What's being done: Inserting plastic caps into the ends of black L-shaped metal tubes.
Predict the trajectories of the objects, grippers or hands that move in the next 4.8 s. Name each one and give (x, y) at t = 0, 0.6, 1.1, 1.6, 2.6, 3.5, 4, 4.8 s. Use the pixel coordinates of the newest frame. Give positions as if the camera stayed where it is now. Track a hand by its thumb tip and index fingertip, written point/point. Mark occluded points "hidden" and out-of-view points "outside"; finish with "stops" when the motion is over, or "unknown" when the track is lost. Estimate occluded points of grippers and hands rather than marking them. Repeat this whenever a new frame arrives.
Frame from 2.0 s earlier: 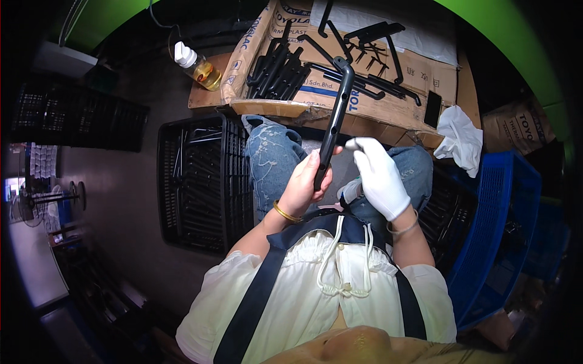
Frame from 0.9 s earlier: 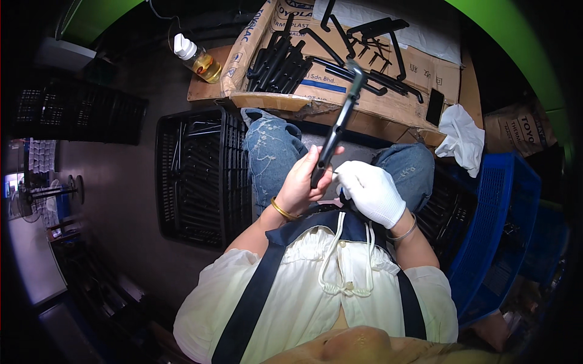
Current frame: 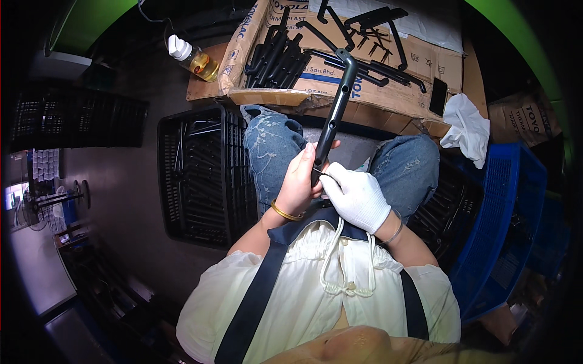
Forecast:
black L-shaped tube: (335, 116) (333, 116) (331, 114) (327, 111) (323, 112) (354, 155) (315, 183) (325, 166)
small thin black hand tool: (323, 173) (322, 173) (321, 172) (322, 171) (327, 164) (391, 102) (350, 131) (341, 162)
left hand: (309, 144)/(337, 145) (308, 144)/(336, 145) (307, 143)/(333, 141) (308, 143)/(330, 138) (306, 143)/(327, 137) (322, 194)/(336, 175) (319, 162)/(334, 157) (335, 167)/(334, 156)
right hand: (325, 180)/(328, 180) (323, 181)/(323, 173) (323, 178)/(324, 174) (323, 178)/(327, 175) (328, 170)/(331, 172) (376, 98)/(379, 113) (334, 136)/(335, 133) (347, 170)/(347, 166)

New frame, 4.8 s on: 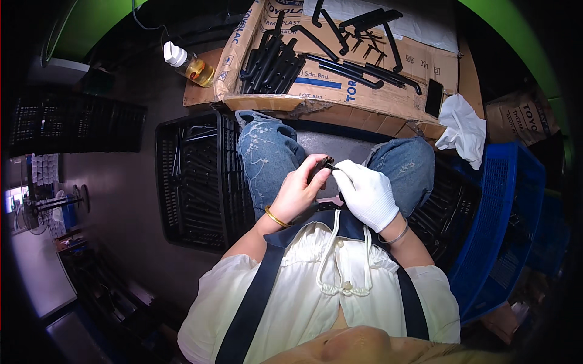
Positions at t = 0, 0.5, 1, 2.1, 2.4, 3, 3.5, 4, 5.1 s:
black L-shaped tube: (318, 171) (319, 170) (317, 171) (323, 183) (301, 164) (297, 162) (288, 178) (273, 174) hidden
small thin black hand tool: (333, 167) (333, 169) (332, 171) (312, 176) (305, 177) (304, 182) (325, 164) hidden (331, 168)
left hand: (328, 172)/(327, 161) (328, 173)/(326, 161) (325, 172)/(324, 163) (309, 168)/(329, 173) (293, 178)/(299, 178) (300, 184)/(296, 178) (273, 180)/(293, 185) (229, 128)/(247, 139) (205, 106)/(189, 104)
right hand: (339, 175)/(340, 171) (340, 175)/(341, 172) (337, 178)/(340, 176) (319, 167)/(312, 160) (310, 185)/(307, 178) (309, 190)/(310, 188) (314, 169)/(313, 163) (303, 203)/(311, 195) (327, 174)/(327, 170)

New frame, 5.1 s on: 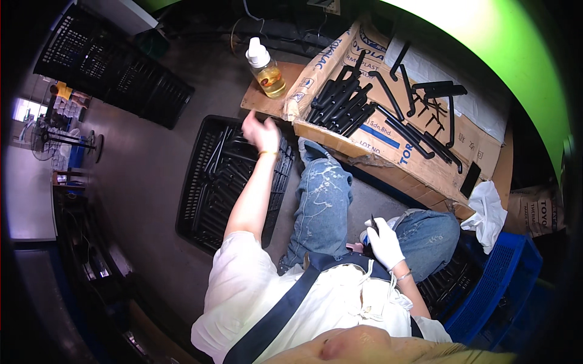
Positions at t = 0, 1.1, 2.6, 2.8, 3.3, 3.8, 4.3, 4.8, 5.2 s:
black L-shaped tube: hidden (411, 177) (397, 183) (395, 182) (411, 206) (399, 190) (405, 198) (410, 205) (410, 202)
small thin black hand tool: (374, 225) (404, 197) (382, 224) (381, 223) (411, 223) (407, 224) (376, 240) (372, 241) (370, 241)
left hand: (267, 119)/(252, 110) (376, 193)/(386, 215) (379, 223)/(379, 200) (378, 223)/(377, 200) (382, 220)/(392, 242) (374, 208)/(393, 214) (377, 213)/(392, 216) (379, 218)/(392, 225) (378, 217)/(392, 222)
right hand: (370, 229)/(369, 224) (388, 193)/(388, 191) (381, 235)/(380, 234) (378, 234)/(378, 233) (399, 218)/(401, 213) (413, 232)/(414, 221) (381, 248)/(382, 245) (378, 247)/(380, 247) (376, 247)/(377, 244)

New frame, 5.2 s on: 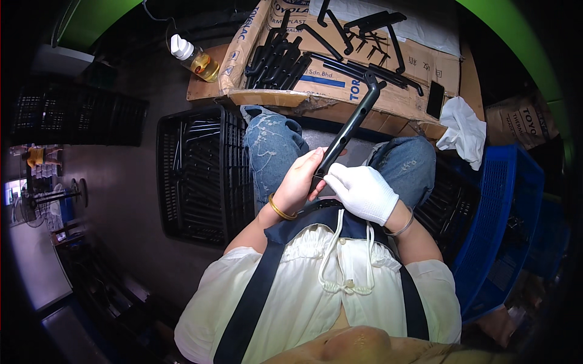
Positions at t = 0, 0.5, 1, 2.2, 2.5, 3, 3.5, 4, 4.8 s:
black L-shaped tube: (353, 126) (356, 131) (355, 130) (359, 153) (329, 175) (321, 162) (323, 165) (319, 155) (324, 155)
small thin black hand tool: (322, 177) (325, 178) (324, 178) (395, 108) (366, 123) (340, 162) (338, 165) (362, 154) (328, 172)
left hand: (321, 150)/(342, 152) (324, 154)/(342, 158) (324, 152)/(344, 158) (341, 200)/(346, 164) (324, 193)/(335, 159) (326, 161)/(335, 151) (331, 164)/(334, 156) (327, 148)/(330, 139) (323, 173)/(324, 168)
right hand: (329, 181)/(332, 180) (330, 184)/(337, 183) (331, 183)/(335, 181) (374, 107)/(383, 101) (353, 129)/(353, 128) (350, 170)/(345, 166) (345, 172)/(345, 167) (343, 157)/(348, 144) (334, 179)/(333, 175)

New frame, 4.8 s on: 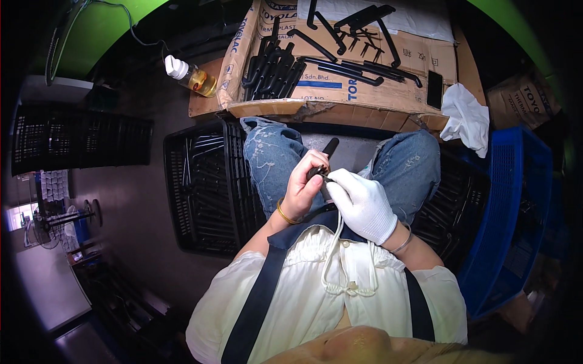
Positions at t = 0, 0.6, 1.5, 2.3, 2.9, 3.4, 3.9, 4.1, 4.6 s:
black L-shaped tube: (322, 161) (321, 161) (322, 165) (310, 172) (301, 178) (283, 151) (212, 179) hidden hidden
small thin black hand tool: (327, 178) (328, 179) (335, 175) (343, 166) hidden hidden hidden hidden hidden
left hand: (322, 180)/(324, 174) (325, 181)/(323, 175) (318, 180)/(323, 177) (296, 147)/(318, 168) (256, 122)/(268, 140) (268, 138)/(283, 132) (219, 165)/(215, 169) (214, 97)/(204, 92) (277, 90)/(269, 82)
right hand: (333, 185)/(332, 180) (333, 187)/(334, 184) (338, 183)/(336, 178) (323, 166)/(320, 160) (331, 214)/(340, 204) (314, 187)/(321, 186) (339, 169)/(339, 169) (398, 147)/(398, 149) (424, 146)/(416, 156)

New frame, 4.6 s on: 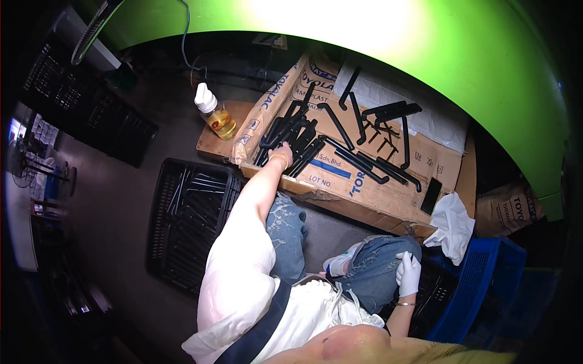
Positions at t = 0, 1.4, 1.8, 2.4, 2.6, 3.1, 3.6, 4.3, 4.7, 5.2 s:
black L-shaped tube: (284, 142) (339, 217) (366, 240) (367, 246) (367, 247) (364, 243) (364, 246) (356, 237) (359, 235) (355, 226)
small thin black hand tool: hidden (356, 265) (341, 276) (337, 274) (336, 273) (336, 272) (335, 272) (362, 251) (371, 238) (346, 265)
left hand: (289, 158)/(284, 147) (334, 245)/(338, 230) (333, 251)/(352, 250) (336, 254)/(353, 256) (336, 254)/(353, 255) (333, 252)/(350, 252) (335, 254)/(350, 254) (337, 256)/(346, 245) (344, 268)/(350, 258) (339, 265)/(343, 241)
right hand: (408, 251)/(399, 258) (357, 272)/(356, 265) (346, 279)/(347, 280) (340, 280)/(343, 281) (338, 280)/(343, 281) (336, 280)/(341, 280) (338, 278)/(343, 278) (345, 249)/(353, 249) (363, 240)/(354, 240) (346, 271)/(347, 274)

